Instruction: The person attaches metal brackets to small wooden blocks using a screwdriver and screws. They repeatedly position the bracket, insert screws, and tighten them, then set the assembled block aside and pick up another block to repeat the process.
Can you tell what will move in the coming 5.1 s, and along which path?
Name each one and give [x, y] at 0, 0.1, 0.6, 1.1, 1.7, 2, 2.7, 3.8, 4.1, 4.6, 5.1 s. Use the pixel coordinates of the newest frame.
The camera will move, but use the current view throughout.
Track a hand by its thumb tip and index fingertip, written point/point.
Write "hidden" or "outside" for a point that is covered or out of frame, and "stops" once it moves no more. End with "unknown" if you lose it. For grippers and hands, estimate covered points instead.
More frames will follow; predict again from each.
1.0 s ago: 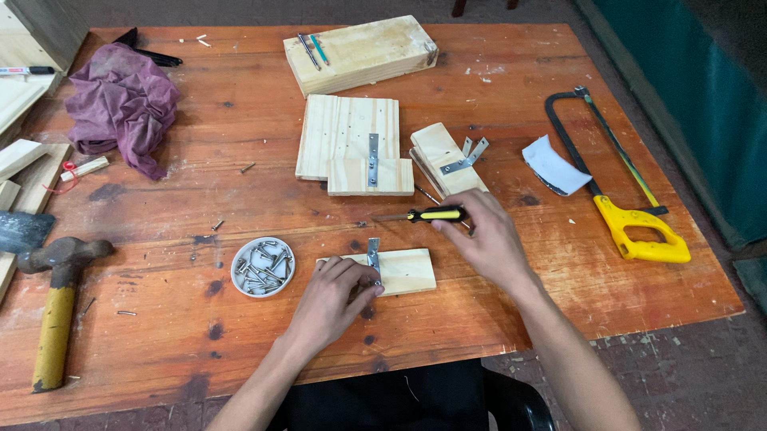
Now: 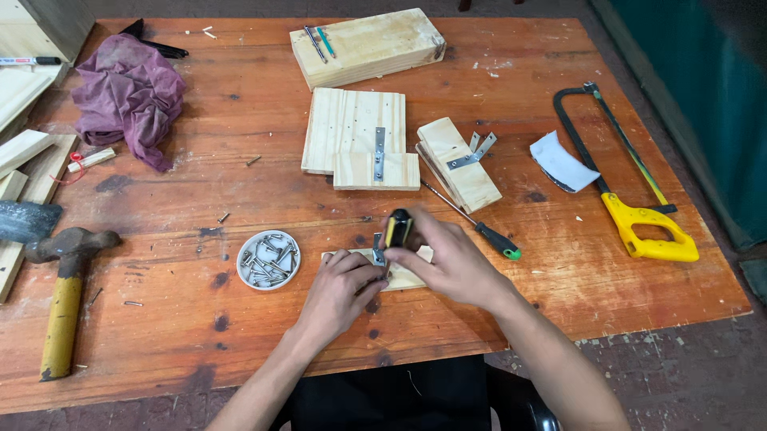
black and yellow screwdriver: [394, 237] [389, 240] [395, 240] [391, 241] [388, 236] [375, 245] [387, 251] [409, 253] [423, 253] [428, 261] [431, 277]
small wooden block with metal bracket: [379, 271] [379, 270] [379, 270] [379, 270] [379, 270] [379, 270] [379, 270] [405, 281] [404, 271] [378, 235] [365, 244]
left hand: [384, 285]/[383, 277] [384, 283]/[382, 278] [400, 250]/[389, 214] [398, 246]/[399, 222] [391, 231]/[383, 221] [359, 220]/[387, 228] [391, 236]/[400, 233] [380, 313]/[386, 246] [392, 290]/[376, 233] [376, 271]/[362, 215] [363, 244]/[358, 229]
right hand: [390, 251]/[386, 226] [383, 259]/[381, 239] [376, 260]/[387, 242] [377, 267]/[390, 262] [367, 266]/[382, 237] [378, 261]/[388, 257] [375, 266]/[394, 261] [402, 267]/[402, 243] [420, 269]/[417, 243] [442, 278]/[433, 252] [454, 288]/[445, 277]

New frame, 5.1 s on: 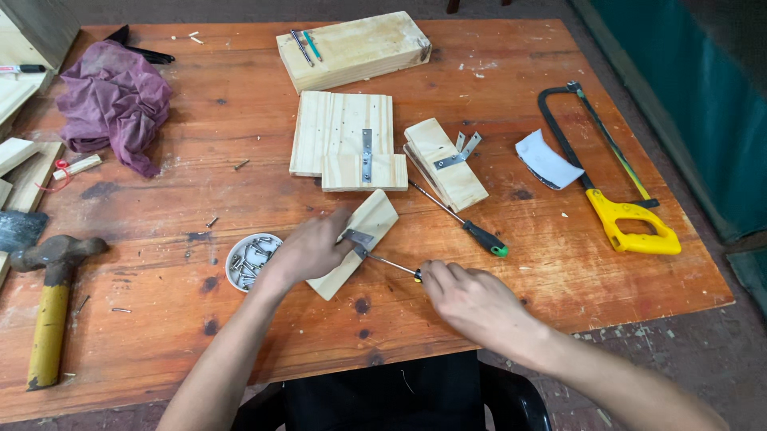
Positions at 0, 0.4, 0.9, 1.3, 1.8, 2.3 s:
black and yellow screwdriver: [418, 275] [424, 269] [422, 266] [422, 266] [422, 260] [422, 273]
right hand: [441, 286]/[432, 275] [425, 281]/[425, 273] [426, 280]/[427, 263] [423, 267]/[429, 281] [426, 272]/[426, 259] [418, 263]/[412, 283]

